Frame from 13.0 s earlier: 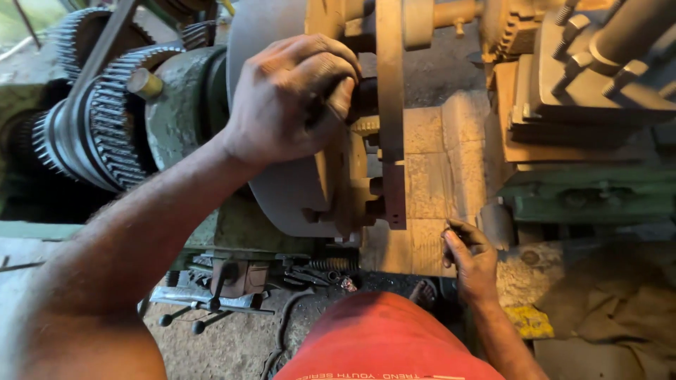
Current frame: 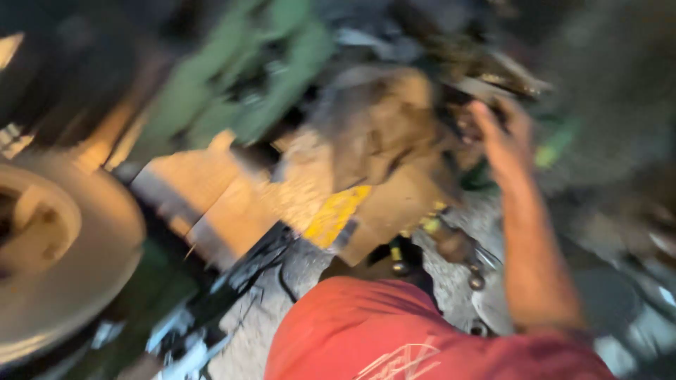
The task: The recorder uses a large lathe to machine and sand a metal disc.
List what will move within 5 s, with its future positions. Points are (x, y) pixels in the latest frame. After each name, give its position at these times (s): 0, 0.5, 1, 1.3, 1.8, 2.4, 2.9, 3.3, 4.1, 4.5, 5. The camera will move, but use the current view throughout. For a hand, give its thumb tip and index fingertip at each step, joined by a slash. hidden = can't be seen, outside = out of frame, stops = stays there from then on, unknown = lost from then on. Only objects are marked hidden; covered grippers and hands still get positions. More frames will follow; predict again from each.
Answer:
large brown rag: (380, 127) (380, 127) (380, 127) (380, 127) (380, 127) (348, 137) (362, 130) stops
right hand: (474, 108)/(473, 103) (285, 252)/(279, 241) (246, 269)/(247, 263) (291, 243)/(289, 227) (430, 120)/(441, 108) (365, 134)/(374, 99) (365, 107)/(364, 95) (384, 91)/(383, 84) (296, 291)/(285, 290) (278, 364)/(269, 367) (282, 355)/(274, 355)

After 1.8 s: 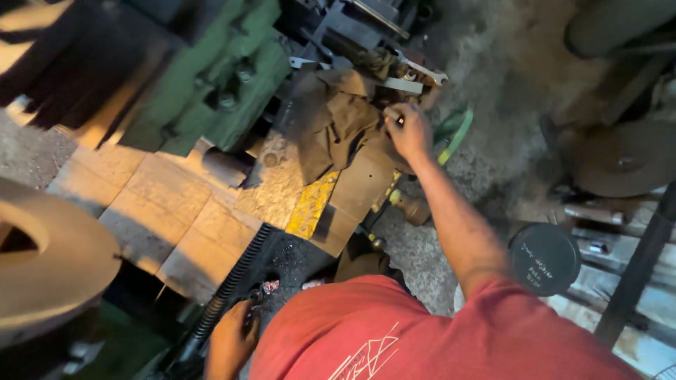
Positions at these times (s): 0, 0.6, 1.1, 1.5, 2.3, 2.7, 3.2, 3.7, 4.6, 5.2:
large brown rag: (336, 121) (320, 126) (331, 114) stops
left hand: (256, 315)/(254, 301) (274, 296)/(272, 289) (278, 300)/(275, 295) (279, 307)/(276, 302) (301, 336)/(301, 334) (315, 358)/(315, 354) (298, 359)/(295, 354) (289, 338)/(281, 329) (284, 348)/(278, 335) (278, 341)/(273, 335)
right hand: (384, 120)/(392, 110) (333, 125)/(339, 99) (332, 102)/(331, 94) (346, 84)/(345, 79) (276, 253)/(266, 252) (256, 339)/(246, 344) (261, 327)/(252, 327) (306, 253)/(298, 252) (349, 90)/(353, 82) (347, 74)/(353, 63)

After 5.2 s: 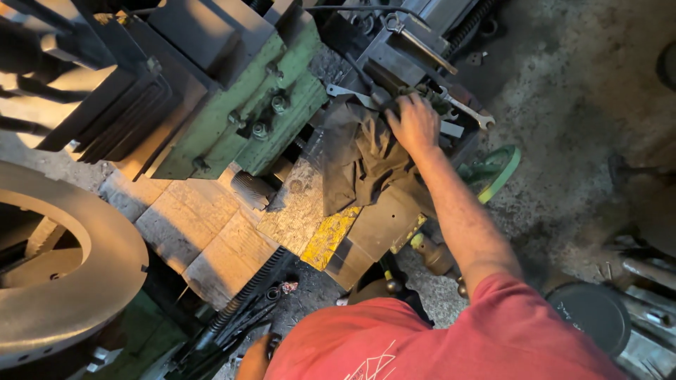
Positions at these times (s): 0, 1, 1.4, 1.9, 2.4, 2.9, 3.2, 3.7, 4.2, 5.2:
flat steel hacksaw blade: (364, 100) (398, 103) (439, 128) (439, 128) (439, 128) (439, 128) (439, 128) (421, 115) (419, 76) (422, 106)
large brown rag: (364, 156) (364, 156) (359, 155) (378, 148) (385, 147) (351, 206) (361, 214) stops
small crumpled olive rag: (424, 98) (424, 98) (424, 98) (424, 98) (424, 98) (424, 98) (424, 98) (430, 109) (451, 106) (455, 107)
left hand: (280, 344)/(277, 336) (279, 335)/(275, 320) (291, 307)/(287, 297) (297, 299)/(295, 291) (311, 286)/(311, 270) (320, 282)/(319, 259) (312, 288)/(313, 272) (307, 299)/(307, 285) (302, 301)/(301, 289) (303, 301)/(304, 290)
right hand: (388, 114)/(397, 103) (424, 114)/(438, 100) (388, 154)/(396, 139) (393, 143)/(411, 124) (396, 154)/(397, 147) (336, 234)/(327, 222) (394, 171)/(401, 153) (420, 127)/(438, 98) (453, 94)/(465, 88) (439, 123)/(457, 99)

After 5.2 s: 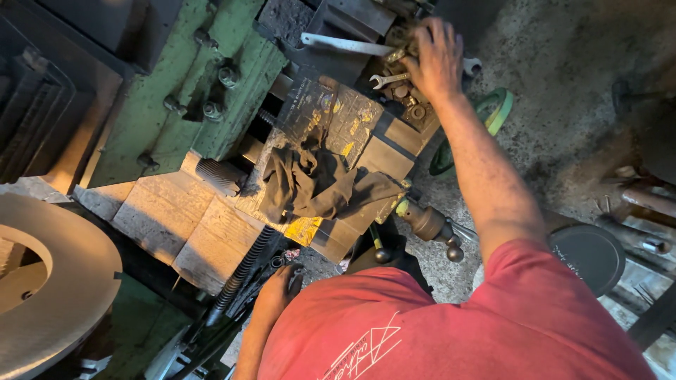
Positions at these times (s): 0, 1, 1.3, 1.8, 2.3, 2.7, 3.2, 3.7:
flat steel hacksaw blade: (375, 50) (381, 53) (376, 52) (341, 24) stops
small crumpled olive rag: (404, 40) (427, 27) stops
left hand: (300, 278)/(299, 267) (296, 280)/(294, 269) (293, 280)/(291, 269) (291, 275)/(289, 261) (323, 217)/(322, 203) (401, 206)/(402, 189) (389, 182)/(375, 186) (428, 189)/(411, 201)
right hand: (401, 66)/(413, 35) (433, 80)/(444, 66) (411, 71)/(423, 45) (387, 101)/(393, 73) (399, 190)/(405, 170) (430, 181)/(440, 155) (458, 188)/(447, 171) (546, 106)/(534, 102)

